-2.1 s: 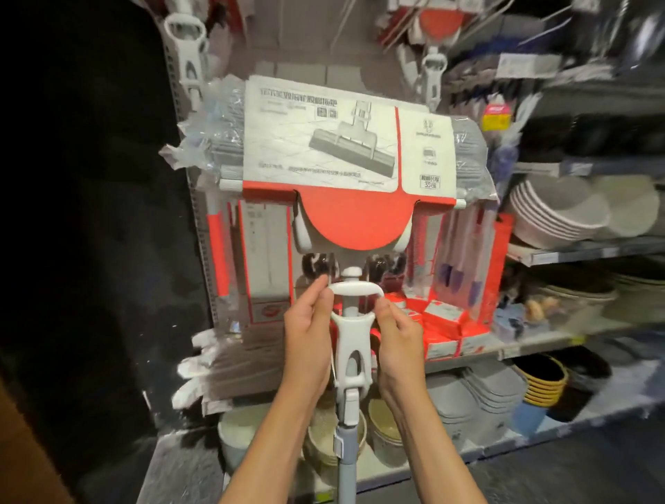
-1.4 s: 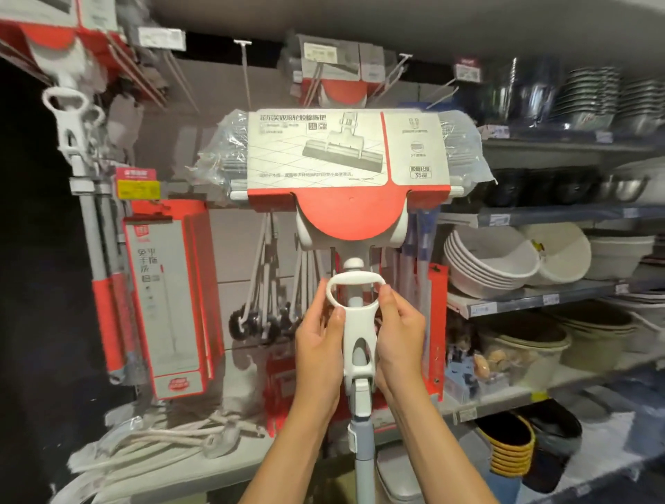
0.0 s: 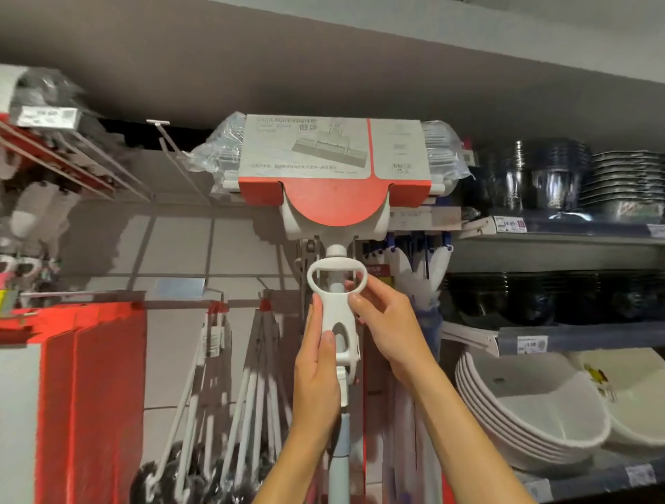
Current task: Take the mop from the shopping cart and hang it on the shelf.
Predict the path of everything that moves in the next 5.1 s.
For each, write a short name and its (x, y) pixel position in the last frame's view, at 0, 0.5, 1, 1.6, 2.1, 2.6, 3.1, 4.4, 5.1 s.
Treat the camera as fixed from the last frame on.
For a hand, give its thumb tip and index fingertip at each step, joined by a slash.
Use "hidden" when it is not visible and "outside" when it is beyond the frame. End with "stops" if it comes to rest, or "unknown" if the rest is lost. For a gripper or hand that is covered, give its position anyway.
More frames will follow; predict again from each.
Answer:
white and red sponge mop: (338, 312) (377, 276) (330, 233) (311, 197) (318, 189) (330, 203) (319, 220) (309, 228) (306, 233)
left hand: (331, 326)/(321, 292) (365, 287)/(350, 256) (329, 244)/(311, 215) (315, 205)/(303, 176) (315, 196)/(309, 172) (326, 210)/(320, 186) (314, 226)/(307, 205) (299, 240)/(299, 227) (305, 324)/(317, 339)
right hand: (346, 293)/(337, 274) (374, 268)/(383, 233) (334, 234)/(333, 199) (318, 198)/(319, 166) (323, 190)/(319, 167) (334, 205)/(331, 184) (324, 221)/(322, 200) (313, 236)/(319, 227) (307, 295)/(303, 303)

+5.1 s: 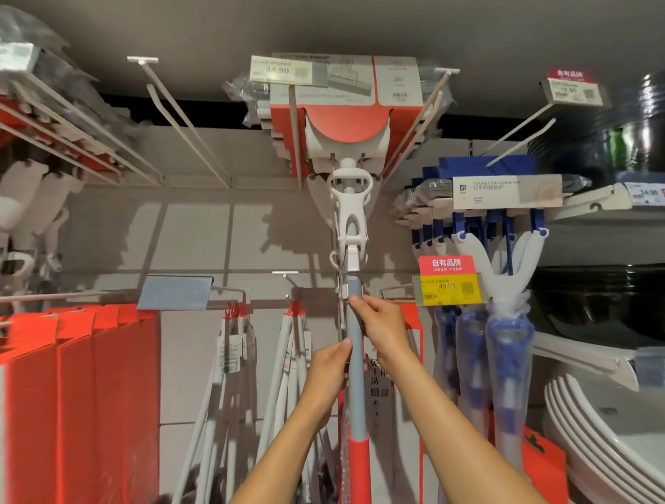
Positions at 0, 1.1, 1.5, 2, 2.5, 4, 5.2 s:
left hand: (349, 338)/(365, 358) (306, 393)/(317, 381) outside unknown
right hand: (351, 298)/(345, 308) (344, 379)/(354, 352) outside/(321, 490) unknown

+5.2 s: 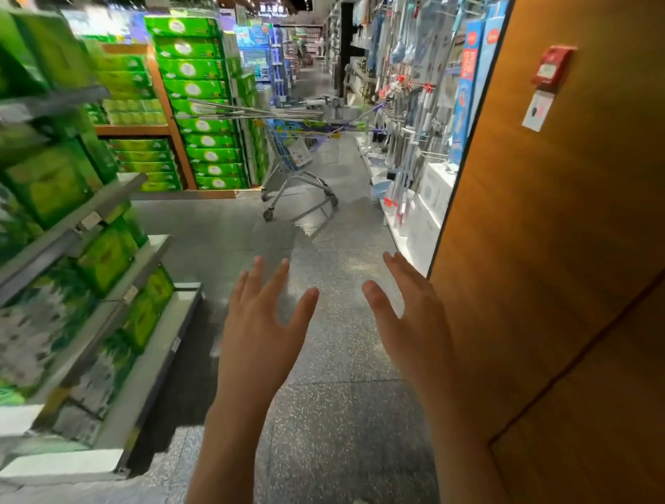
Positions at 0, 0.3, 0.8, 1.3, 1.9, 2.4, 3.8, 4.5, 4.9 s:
left hand: (315, 291)/(288, 253) (324, 183)/(298, 169) (301, 147)/(284, 144) (295, 106)/(286, 108) (306, 87)/(297, 88) (295, 82)/(289, 84) (285, 82)/(282, 82) (293, 99)/(292, 104) (294, 101)/(290, 107)
right hand: (370, 281)/(382, 246) (357, 173)/(363, 163) (321, 141)/(327, 137) (310, 101)/(319, 101) (315, 86)/(320, 83) (302, 80)/(306, 81) (292, 82)/(296, 84) (298, 100)/(299, 102) (299, 101)/(301, 103)

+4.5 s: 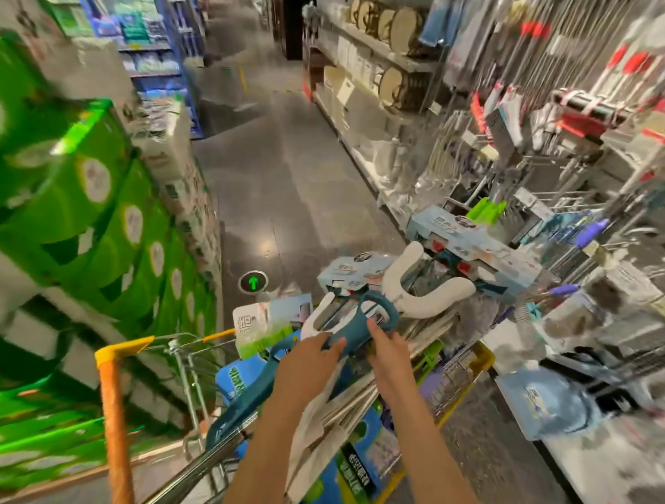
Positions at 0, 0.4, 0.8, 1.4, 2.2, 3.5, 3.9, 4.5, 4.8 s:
teal sponge mop with white Y-shaped neck: (351, 330) (352, 327) (356, 313) (395, 305) outside hidden hidden hidden hidden
left hand: (343, 336)/(332, 331) (346, 335)/(326, 355) (350, 314)/(328, 327) (386, 310)/(358, 333) outside unknown
right hand: (366, 320)/(367, 320) (364, 315)/(368, 311) (368, 298)/(372, 295) (412, 286)/(414, 284) outside unknown

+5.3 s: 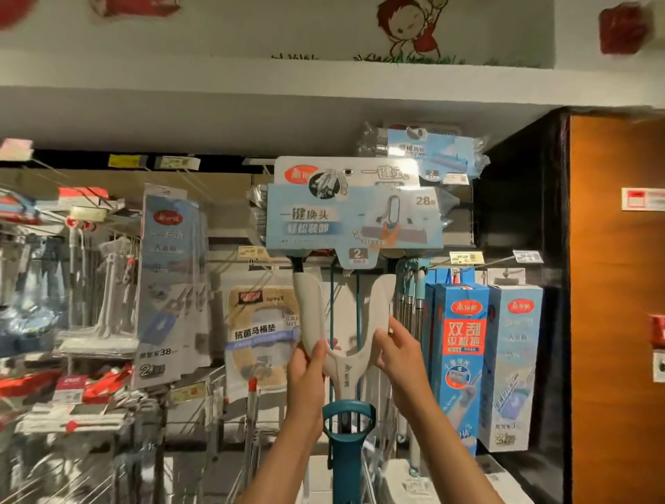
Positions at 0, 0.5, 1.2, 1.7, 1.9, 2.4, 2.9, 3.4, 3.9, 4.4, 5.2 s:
teal sponge mop with white Y-shaped neck: (348, 416) (337, 400) (295, 375) (290, 356) (288, 346) (266, 319) (249, 302) (262, 299) (264, 299) (262, 293) (267, 303)
left hand: (323, 341)/(327, 341) (305, 332)/(300, 323) (272, 317)/(269, 314) (265, 300)/(261, 300) (261, 293)/(263, 295) (241, 268)/(244, 271) (233, 252)/(233, 252) (243, 248)/(244, 248) (244, 252)/(245, 254) (239, 250)/(242, 253) (251, 256)/(251, 259)
right hand: (376, 331)/(364, 317) (358, 350)/(355, 333) (316, 326)/(309, 316) (307, 310)/(300, 304) (303, 304)/(297, 299) (283, 281)/(277, 275) (271, 266)/(263, 260) (281, 258)/(272, 257) (280, 262)/(271, 259) (277, 258)/(269, 253) (290, 268)/(282, 257)

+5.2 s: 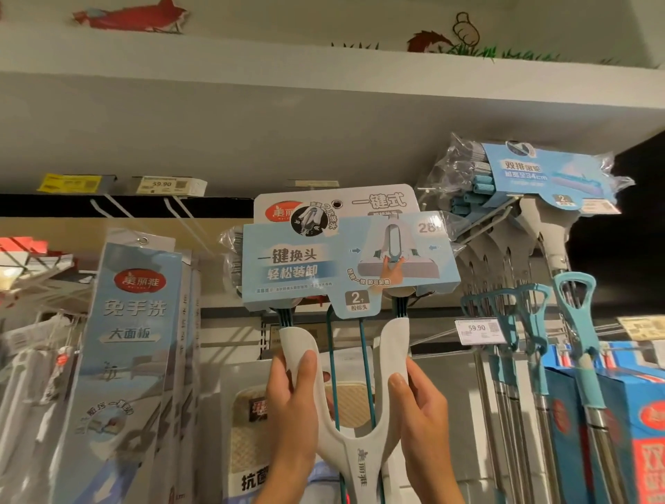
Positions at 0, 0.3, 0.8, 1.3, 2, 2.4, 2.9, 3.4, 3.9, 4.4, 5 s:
teal sponge mop with white Y-shaped neck: (362, 468) (391, 442) (412, 362) (412, 307) (405, 288) (402, 288) (387, 293) (367, 298) (376, 301) (394, 288) (406, 299)
left hand: (310, 350)/(314, 358) (334, 318)/(336, 332) (365, 261)/(361, 260) (409, 277)/(410, 286) (412, 274)/(400, 264) (401, 267)/(394, 261) (378, 258)/(374, 262) (356, 302)/(366, 320) (360, 305)/(365, 298) (389, 291)/(389, 283) (396, 301)/(397, 297)
right hand: (389, 372)/(378, 350) (417, 344)/(403, 323) (434, 273)/(418, 278) (430, 228)/(421, 243) (417, 264)/(408, 245) (405, 268)/(399, 245) (387, 274)/(391, 247) (375, 277)/(375, 247) (383, 273)/(369, 264) (396, 260)/(381, 260) (409, 278)/(401, 264)

